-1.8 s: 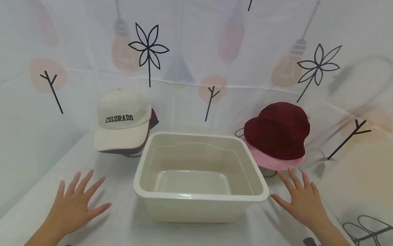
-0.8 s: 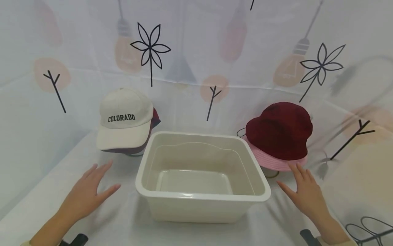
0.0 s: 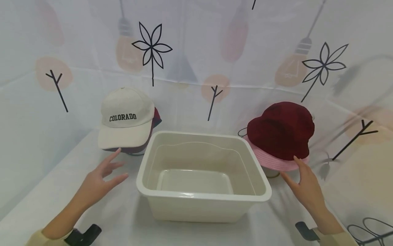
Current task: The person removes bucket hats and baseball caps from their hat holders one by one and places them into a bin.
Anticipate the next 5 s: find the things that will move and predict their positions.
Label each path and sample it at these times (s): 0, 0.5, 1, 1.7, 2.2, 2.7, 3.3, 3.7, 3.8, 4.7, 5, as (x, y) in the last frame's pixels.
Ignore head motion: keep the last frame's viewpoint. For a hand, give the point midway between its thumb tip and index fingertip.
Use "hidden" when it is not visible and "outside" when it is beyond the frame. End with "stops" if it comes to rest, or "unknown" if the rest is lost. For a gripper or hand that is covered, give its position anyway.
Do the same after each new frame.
left hand: (129, 160) (135, 158) (142, 155) (150, 158) stops
right hand: (295, 165) (297, 162) (299, 160) (303, 152) (307, 145) (310, 140) (315, 133) (317, 128) (317, 127) (310, 125) (311, 126)

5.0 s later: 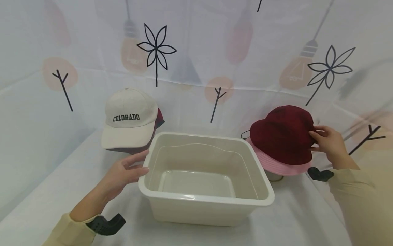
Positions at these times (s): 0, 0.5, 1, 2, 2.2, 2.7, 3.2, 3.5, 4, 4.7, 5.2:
dark red bucket hat: (285, 135) (287, 134) (289, 132) (291, 115) (289, 113) (286, 108) (274, 110) (262, 115) (245, 127) (223, 145) (212, 152)
right hand: (315, 130) (321, 127) (327, 121) (333, 101) (333, 98) (333, 90) (320, 89) (309, 91) (289, 99) (262, 115) (248, 123)

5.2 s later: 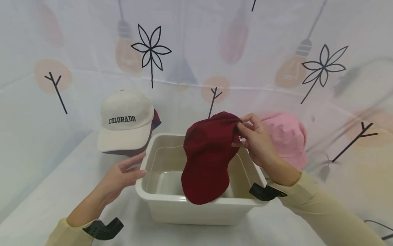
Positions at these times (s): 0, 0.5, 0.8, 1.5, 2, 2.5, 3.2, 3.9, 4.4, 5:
dark red bucket hat: (208, 154) (201, 157) (197, 158) (188, 168) (185, 170) (187, 179) (192, 176) stops
right hand: (244, 123) (232, 130) (226, 133) (206, 148) (195, 156) (191, 170) (197, 159) (227, 176) (248, 186) (266, 187)

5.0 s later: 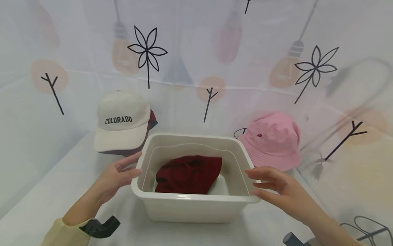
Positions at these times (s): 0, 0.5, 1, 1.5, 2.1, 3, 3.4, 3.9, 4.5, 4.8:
right hand: (259, 183) (270, 174) (275, 167) (273, 161) (275, 155) (286, 153) (291, 148) (298, 141) (299, 133) (296, 135)

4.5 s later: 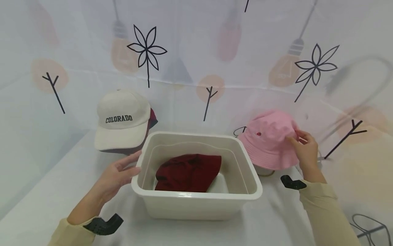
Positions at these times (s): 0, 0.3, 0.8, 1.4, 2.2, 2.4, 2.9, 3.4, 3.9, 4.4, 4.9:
pink bucket hat with strawberry: (271, 139) (271, 140) (271, 139) (275, 135) (280, 126) (280, 123) (275, 115) (270, 108) (261, 108) (248, 118) (233, 134)
right hand: (298, 132) (295, 134) (298, 136) (308, 128) (313, 113) (313, 110) (311, 101) (310, 92) (304, 91) (294, 98) (277, 109)

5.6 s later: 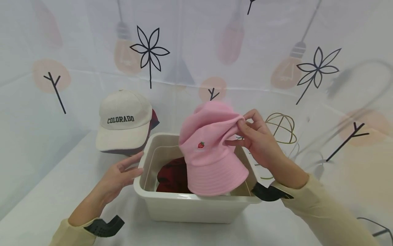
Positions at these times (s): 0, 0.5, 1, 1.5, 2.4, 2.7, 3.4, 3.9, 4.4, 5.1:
pink bucket hat with strawberry: (212, 148) (200, 151) (191, 157) (182, 158) (183, 161) (179, 165) (178, 177) (179, 177) stops
right hand: (246, 122) (226, 124) (202, 141) (190, 155) (195, 130) (186, 145) (179, 187) (177, 173) (184, 160) (202, 156)

